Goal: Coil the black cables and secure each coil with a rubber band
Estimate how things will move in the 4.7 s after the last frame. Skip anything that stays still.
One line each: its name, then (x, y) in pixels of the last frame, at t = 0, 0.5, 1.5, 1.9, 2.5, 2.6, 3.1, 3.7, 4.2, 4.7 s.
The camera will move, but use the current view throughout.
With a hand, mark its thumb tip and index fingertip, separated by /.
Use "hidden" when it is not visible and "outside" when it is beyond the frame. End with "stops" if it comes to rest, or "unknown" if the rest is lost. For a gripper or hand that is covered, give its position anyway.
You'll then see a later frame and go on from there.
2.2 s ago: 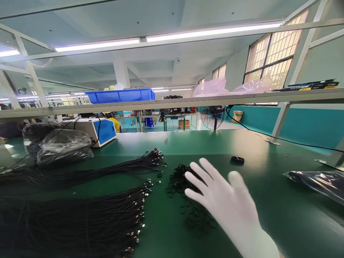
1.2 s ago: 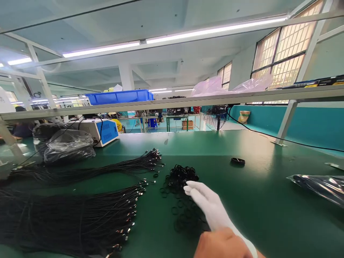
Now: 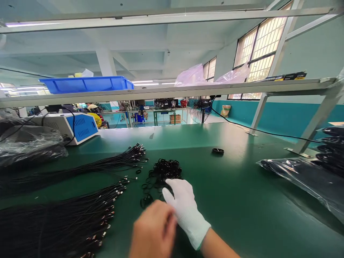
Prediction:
small tangle of black rubber bands: (146, 201) (146, 201) (145, 199) (148, 201) (154, 207) (157, 208) (149, 207) (150, 212) (150, 210) (157, 207)
right hand: (167, 189)/(165, 182) (173, 187)/(171, 179) (162, 199)/(159, 191) (166, 201)/(163, 192) (166, 201)/(163, 190) (163, 205)/(160, 196) (169, 197)/(168, 203) (169, 198)/(167, 207) (170, 202)/(165, 198) (166, 205)/(163, 215)

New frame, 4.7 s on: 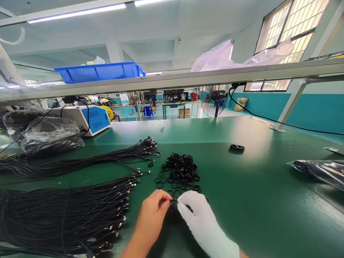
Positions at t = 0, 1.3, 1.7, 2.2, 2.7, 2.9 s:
black cable: hidden hidden (51, 233) (62, 219) (167, 231) (179, 241)
left hand: (167, 201)/(171, 204) (129, 205)/(134, 203) (58, 232)/(52, 241) (66, 210)/(65, 223) (160, 211)/(156, 233) (168, 228)/(173, 223)

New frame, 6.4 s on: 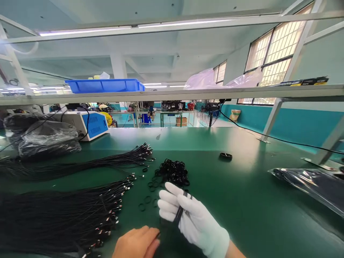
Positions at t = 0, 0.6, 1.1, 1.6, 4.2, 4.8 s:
black cable: (180, 210) (168, 242) (170, 226) (165, 248) (174, 248) (172, 234)
left hand: (153, 239)/(159, 239) (158, 235)/(155, 243) (155, 250)/(158, 257) (162, 244)/(159, 240) (163, 237)/(177, 241) (167, 231)/(168, 227)

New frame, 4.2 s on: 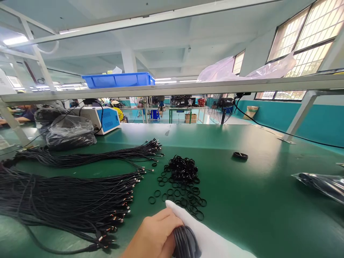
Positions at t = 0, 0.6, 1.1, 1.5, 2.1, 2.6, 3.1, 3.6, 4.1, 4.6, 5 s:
black cable: (185, 242) (183, 229) (180, 236) (179, 233) (189, 210) (186, 213) (192, 213) (184, 223) (187, 219) (200, 220) (198, 218)
black rubber band: (152, 200) (152, 200) (152, 200) (152, 200) (163, 211) (176, 224) (178, 228) (187, 240) (180, 219) (186, 224) (191, 217)
left hand: (174, 231)/(188, 236) (177, 225)/(179, 221) (164, 231)/(180, 227) (166, 227)/(179, 221) (158, 204)/(156, 206) (175, 225)/(171, 228) (171, 230)/(175, 235) (185, 246)/(189, 220) (174, 214)/(177, 222) (181, 219)/(183, 226) (190, 211)/(184, 209)
right hand: (183, 252)/(171, 215) outside/(170, 255) outside/(175, 253) (167, 254)/(171, 243) (177, 214)/(178, 203) (182, 218)/(181, 213) (185, 225)/(179, 205) (181, 243)/(183, 191) (188, 241)/(183, 218) (192, 252)/(186, 219) (200, 245)/(185, 212)

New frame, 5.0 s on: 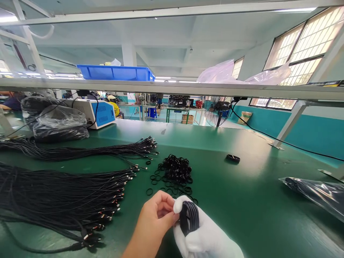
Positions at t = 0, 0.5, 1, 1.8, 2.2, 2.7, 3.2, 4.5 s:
black cable: (189, 219) (171, 220) (176, 211) (170, 220) (170, 224) (177, 220) (171, 222) (173, 222)
black rubber band: (182, 217) (170, 223) (176, 215) hidden hidden (178, 218) hidden hidden
left hand: (181, 211)/(175, 209) (176, 207)/(180, 202) (175, 197)/(171, 203) (159, 215)/(171, 207) (159, 214)/(171, 211) (161, 200)/(166, 198) (159, 210)/(173, 204) (162, 208)/(166, 210)
right hand: (190, 246)/(177, 212) (177, 221)/(160, 215) (168, 222)/(166, 208) (166, 250)/(163, 218) outside/(158, 218) (187, 222)/(163, 212) (171, 246)/(160, 223) (174, 235)/(162, 218)

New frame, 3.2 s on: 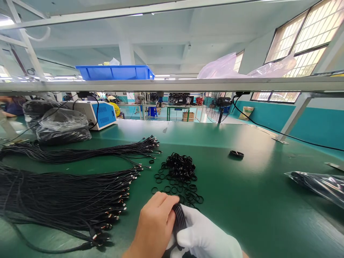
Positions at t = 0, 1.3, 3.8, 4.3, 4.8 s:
black cable: (179, 221) (181, 220) (232, 161) stops
left hand: (166, 208)/(179, 202) (168, 206)/(172, 208) unknown
right hand: (180, 245)/(167, 221) (182, 233)/(169, 217) (235, 164)/(238, 159) (253, 163)/(256, 160) (178, 233)/(162, 245)

